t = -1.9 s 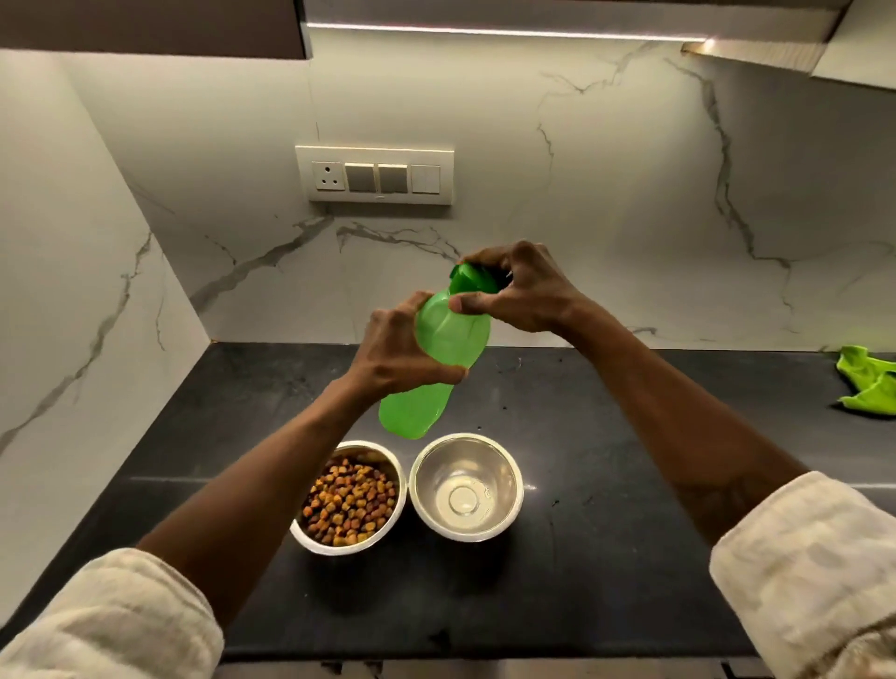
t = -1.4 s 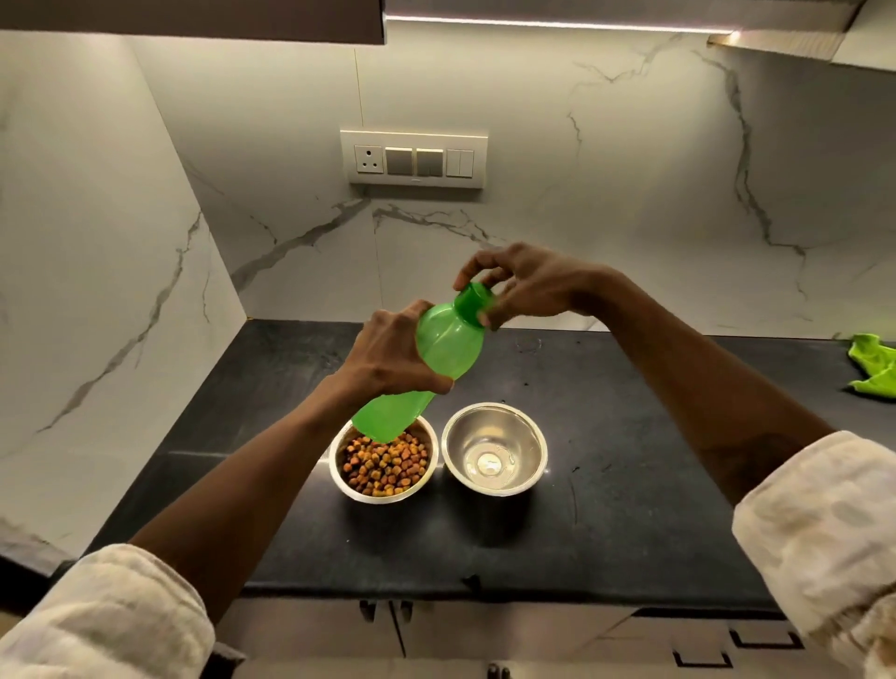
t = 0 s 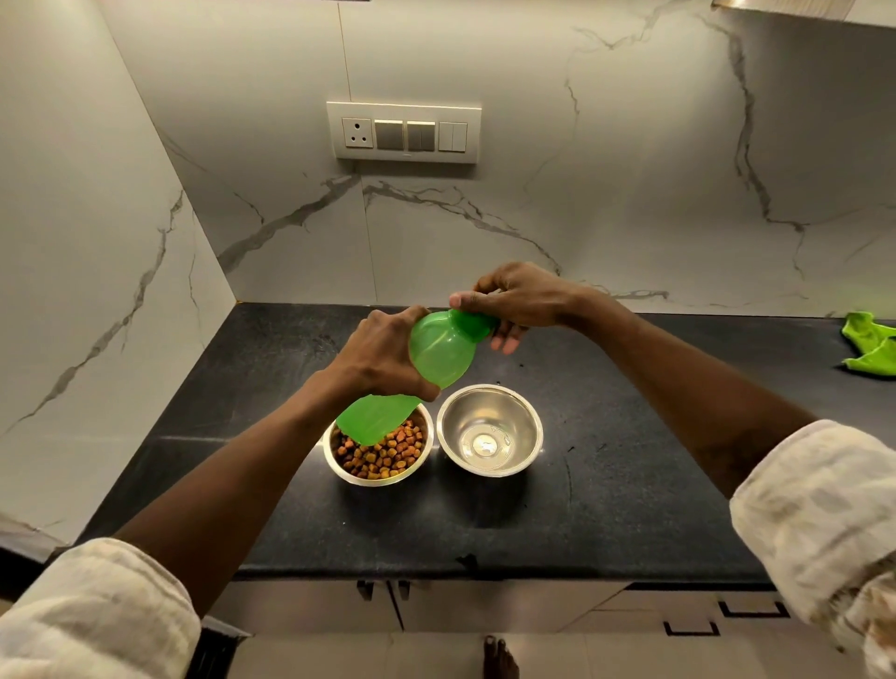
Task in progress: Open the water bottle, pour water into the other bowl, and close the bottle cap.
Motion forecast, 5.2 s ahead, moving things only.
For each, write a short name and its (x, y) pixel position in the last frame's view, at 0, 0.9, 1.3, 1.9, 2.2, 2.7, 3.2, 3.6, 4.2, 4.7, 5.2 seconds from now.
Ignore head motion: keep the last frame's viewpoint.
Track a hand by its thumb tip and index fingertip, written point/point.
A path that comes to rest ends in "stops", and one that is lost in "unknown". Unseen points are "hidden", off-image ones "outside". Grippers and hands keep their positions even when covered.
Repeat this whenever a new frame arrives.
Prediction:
green plastic water bottle: (413, 374) (393, 417) (388, 414) (384, 409) (382, 407) (376, 400) (373, 393) (370, 385) (367, 378) (365, 367) (364, 359)
dark green bottle cap: (476, 321) (516, 347) stops
left hand: (445, 391)/(432, 314) (410, 442)/(421, 365) (408, 445)/(421, 373) (406, 440)/(422, 370) (401, 438)/(419, 368) (399, 433)/(417, 360) (396, 426)/(417, 352) (395, 422)/(418, 344) (391, 416)/(415, 335) (385, 407)/(412, 326) (384, 402)/(411, 323)
right hand: (457, 305)/(468, 312) (517, 373)/(503, 335) (526, 377)/(515, 339) (526, 375)/(516, 337) (525, 375)/(514, 338) (524, 373)/(511, 336) stops

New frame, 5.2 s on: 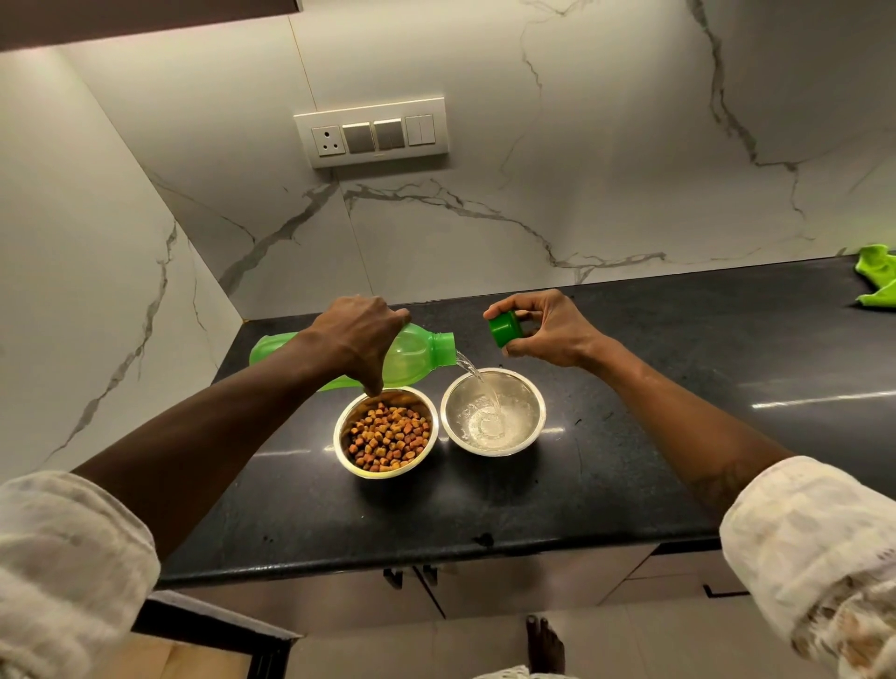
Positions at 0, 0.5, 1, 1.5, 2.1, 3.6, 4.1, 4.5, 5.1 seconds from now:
green plastic water bottle: (356, 357) (353, 352) (354, 346) (383, 375) (401, 368) (460, 293) (488, 270) (506, 265) (524, 260)
dark green bottle cap: (505, 329) (502, 329) (500, 327) (493, 323) (461, 291) (495, 224) (517, 209) (522, 202) (524, 210)
left hand: (379, 395)/(397, 316) (376, 389)/(396, 310) (376, 383)/(398, 304) (410, 399)/(406, 316) (432, 379)/(418, 312) (486, 298)/(464, 244) (515, 272)/(489, 226) (524, 267)/(501, 235) (538, 265)/(514, 233)
right hand: (507, 355)/(490, 317) (504, 355)/(488, 317) (502, 353)/(486, 314) (497, 347)/(477, 307) (469, 312)/(441, 279) (482, 198)/(501, 210) (509, 175)/(535, 196) (516, 220)/(506, 190) (519, 225)/(516, 200)

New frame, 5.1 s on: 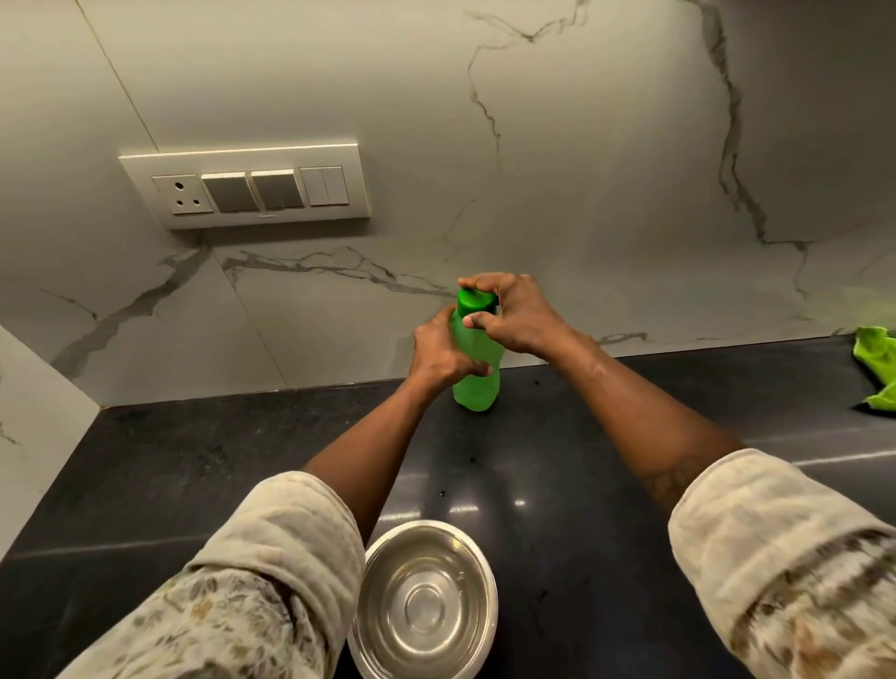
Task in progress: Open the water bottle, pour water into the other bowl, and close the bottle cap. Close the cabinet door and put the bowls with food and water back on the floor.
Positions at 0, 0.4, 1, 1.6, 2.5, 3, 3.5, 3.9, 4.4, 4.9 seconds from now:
left hand: (494, 369)/(463, 319) (492, 364)/(455, 311) (475, 385)/(419, 301) (505, 592)/(427, 385) unknown
right hand: (468, 322)/(464, 283) (469, 313)/(476, 269) (462, 344)/(479, 282) (486, 550)/(537, 420) unknown

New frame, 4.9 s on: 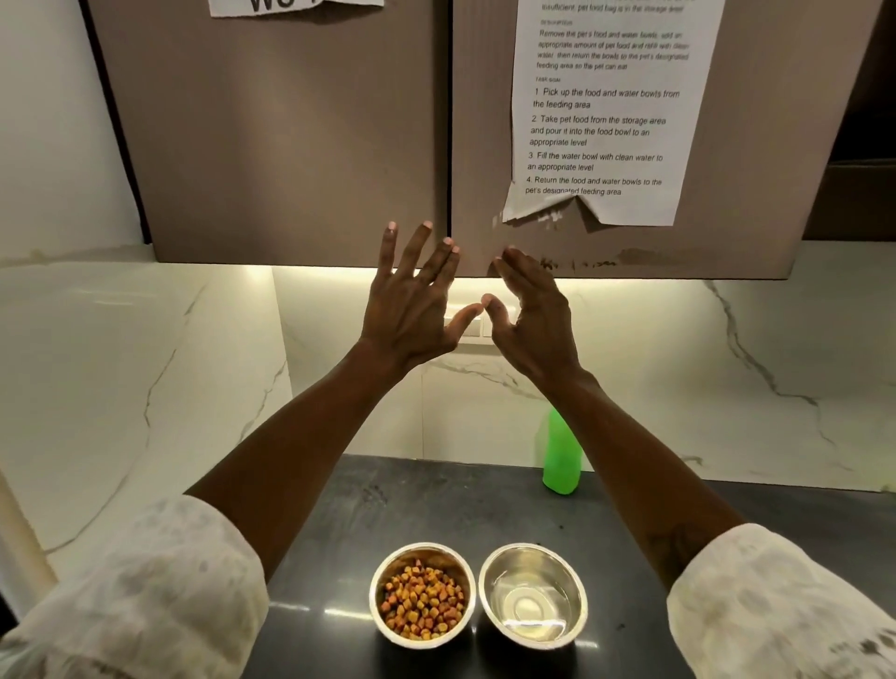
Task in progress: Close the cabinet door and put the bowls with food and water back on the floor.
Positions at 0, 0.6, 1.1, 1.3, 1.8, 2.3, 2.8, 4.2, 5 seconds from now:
steel bowl of kibble: (421, 595) (421, 595) (421, 595) (421, 595) (421, 595) (415, 602) outside outside outside
steel water bowl: (532, 596) (532, 596) (532, 596) (532, 596) (532, 596) (530, 592) (428, 604) outside outside
brown cabinet door with instruction sheet: (644, 140) (620, 245) (620, 245) (620, 245) hidden hidden hidden hidden hidden
left hand: (478, 303)/(450, 245) (486, 294)/(454, 241) (458, 378)/(433, 333) (441, 431)/(418, 390) (392, 573)/(368, 565) (382, 633)/(382, 616) outside unknown
right hand: (488, 299)/(501, 262) (489, 295)/(499, 258) (496, 376)/(505, 341) (503, 425)/(511, 394) (560, 541)/(565, 525) (578, 600)/(569, 590) (478, 604)/(466, 593) outside outside

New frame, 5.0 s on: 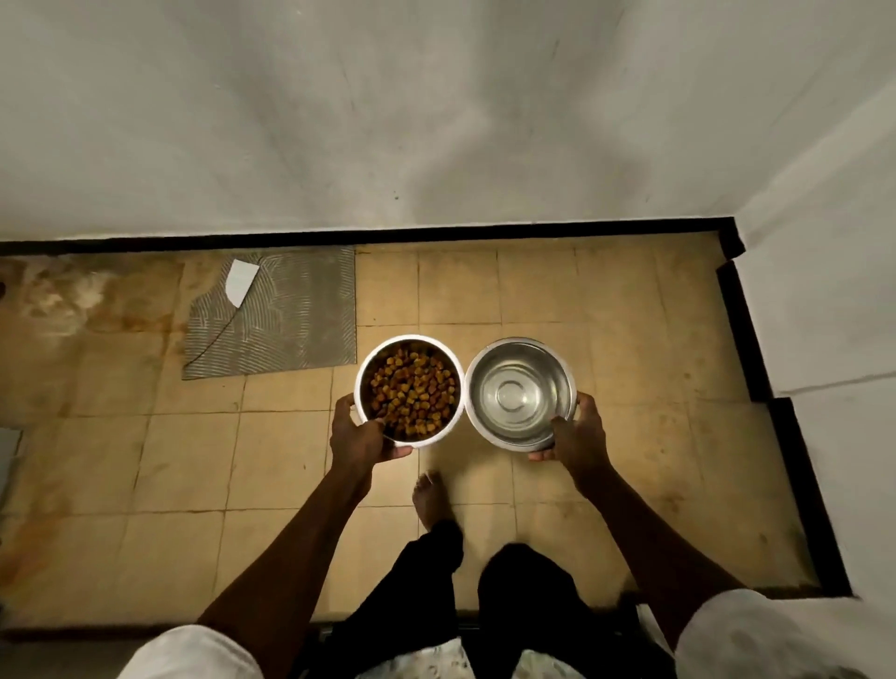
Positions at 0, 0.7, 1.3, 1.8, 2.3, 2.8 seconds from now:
steel bowl of kibble: (410, 391) (430, 346) (429, 344) stops
steel water bowl: (519, 395) (484, 347) (479, 344) stops
left hand: (384, 430)/(367, 399) (419, 369)/(408, 354) (422, 364)/(410, 352) (423, 356)/(402, 359) (440, 338)/(421, 322) (466, 420)/(441, 378)
right hand: (551, 419)/(562, 397) (490, 358)/(505, 350) (487, 354)/(499, 347) (481, 351)/(498, 350) (467, 328)/(486, 319) (470, 419)/(495, 374)

